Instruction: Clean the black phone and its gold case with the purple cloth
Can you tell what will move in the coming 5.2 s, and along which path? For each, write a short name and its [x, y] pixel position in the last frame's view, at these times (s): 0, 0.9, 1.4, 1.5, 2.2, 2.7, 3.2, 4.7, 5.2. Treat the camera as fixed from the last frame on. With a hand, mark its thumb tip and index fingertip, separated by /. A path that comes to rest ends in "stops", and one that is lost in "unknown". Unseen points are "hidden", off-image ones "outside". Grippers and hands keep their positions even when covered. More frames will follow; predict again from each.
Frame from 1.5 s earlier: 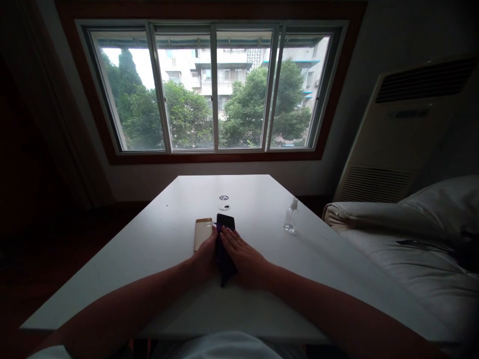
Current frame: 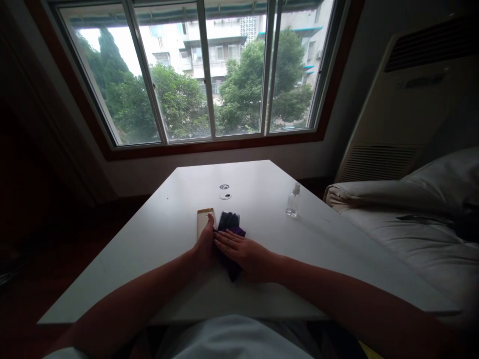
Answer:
black phone: [228, 228] [229, 238] [232, 240] [233, 239] [231, 240] [229, 239] [225, 236] [225, 234] [221, 231]
purple cloth: [232, 252] [238, 233] [236, 245] [237, 241] [237, 242] [240, 233] [231, 253] stops
left hand: [214, 214]/[234, 229] [219, 219]/[241, 230] [221, 219]/[242, 228] [222, 219]/[243, 229] [221, 220]/[243, 230] [218, 220]/[239, 229] [212, 219]/[235, 227] [215, 220]/[233, 228] [208, 217]/[232, 226]
right hand: [234, 268]/[213, 241] [237, 236]/[230, 217] [240, 252]/[224, 227] [241, 247]/[226, 224] [237, 254]/[225, 229] [238, 234]/[231, 217] [236, 262]/[218, 237] [233, 265]/[214, 238] [239, 263]/[212, 250]

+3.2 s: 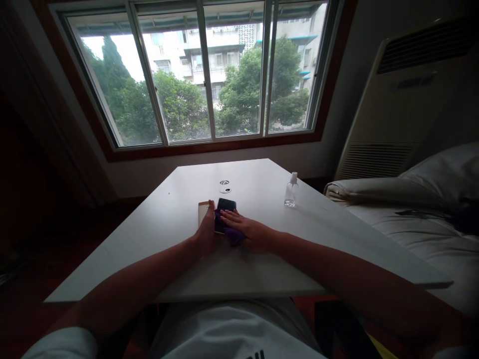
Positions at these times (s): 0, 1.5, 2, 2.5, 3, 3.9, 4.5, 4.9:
black phone: [226, 216] [226, 214] [223, 213] [222, 212] [222, 214] [225, 214] [234, 226] [234, 221]
purple cloth: [232, 231] [230, 233] [232, 233] [235, 228] [235, 225] [258, 209] [246, 218] [243, 216]
left hand: [214, 200]/[236, 208] [216, 201]/[234, 209] [210, 199]/[232, 207] [212, 199]/[230, 203] [214, 199]/[229, 204] [215, 201]/[232, 206] [233, 209]/[242, 219] [235, 217]/[238, 217]
right hand: [237, 240]/[220, 216] [234, 242]/[216, 216] [240, 239]/[215, 225] [239, 236]/[223, 210] [237, 236]/[227, 205] [260, 206]/[252, 201] [243, 209]/[240, 205] [242, 216]/[237, 200]

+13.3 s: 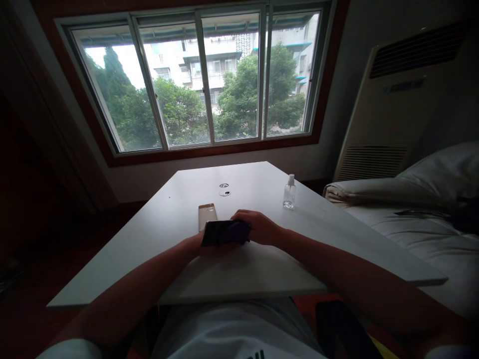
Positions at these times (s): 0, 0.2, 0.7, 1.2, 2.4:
purple cloth: [237, 232] [240, 227] [250, 211] [249, 210] [234, 224]
right hand: [244, 232]/[231, 225] [246, 227]/[231, 216] [249, 207]/[247, 200] [247, 197]/[248, 206] [231, 224]/[225, 219]

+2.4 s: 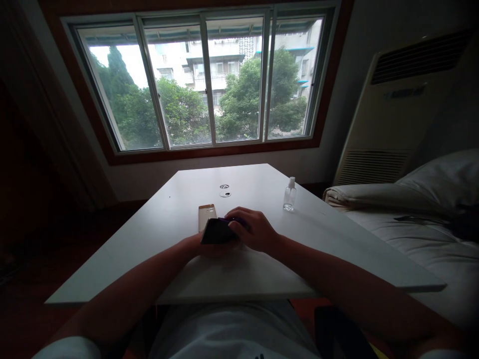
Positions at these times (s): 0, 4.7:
black phone: [222, 231] [239, 209]
purple cloth: [234, 225] [241, 198]
right hand: [231, 225]/[226, 220] [247, 187]/[247, 186]

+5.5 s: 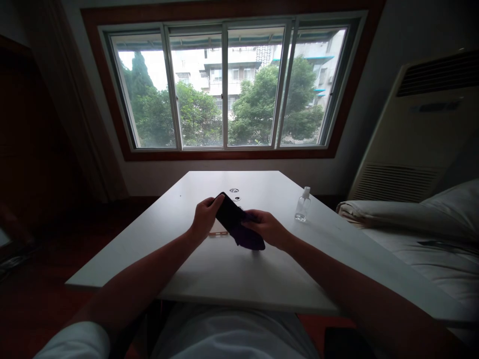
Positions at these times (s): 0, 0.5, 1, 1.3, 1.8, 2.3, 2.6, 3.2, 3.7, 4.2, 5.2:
black phone: [237, 218] [254, 208] [258, 205] [254, 206] [240, 212] [248, 240] [255, 227] [264, 220] [256, 211] [264, 219] [261, 214]
purple cloth: [246, 234] [254, 218] [259, 213] [267, 207] [259, 224] [251, 251] [255, 230] [266, 209] [256, 228] [266, 210] [260, 218]
left hand: [224, 197]/[222, 207] [243, 213]/[245, 221] [249, 220]/[252, 229] [235, 205]/[243, 208] [220, 196]/[232, 204] [227, 200]/[242, 210] [231, 203]/[250, 214] [263, 242]/[264, 241] [258, 233]/[258, 228] [263, 243]/[262, 241] [259, 237]/[257, 236]
right hand: [243, 223]/[239, 217] [260, 199]/[254, 198] [265, 197]/[262, 196] [271, 194]/[270, 193] [253, 214]/[251, 206] [244, 229]/[238, 228] [255, 210]/[251, 207] [276, 193]/[270, 194] [257, 216]/[252, 206] [274, 194]/[269, 193] [268, 199]/[262, 197]

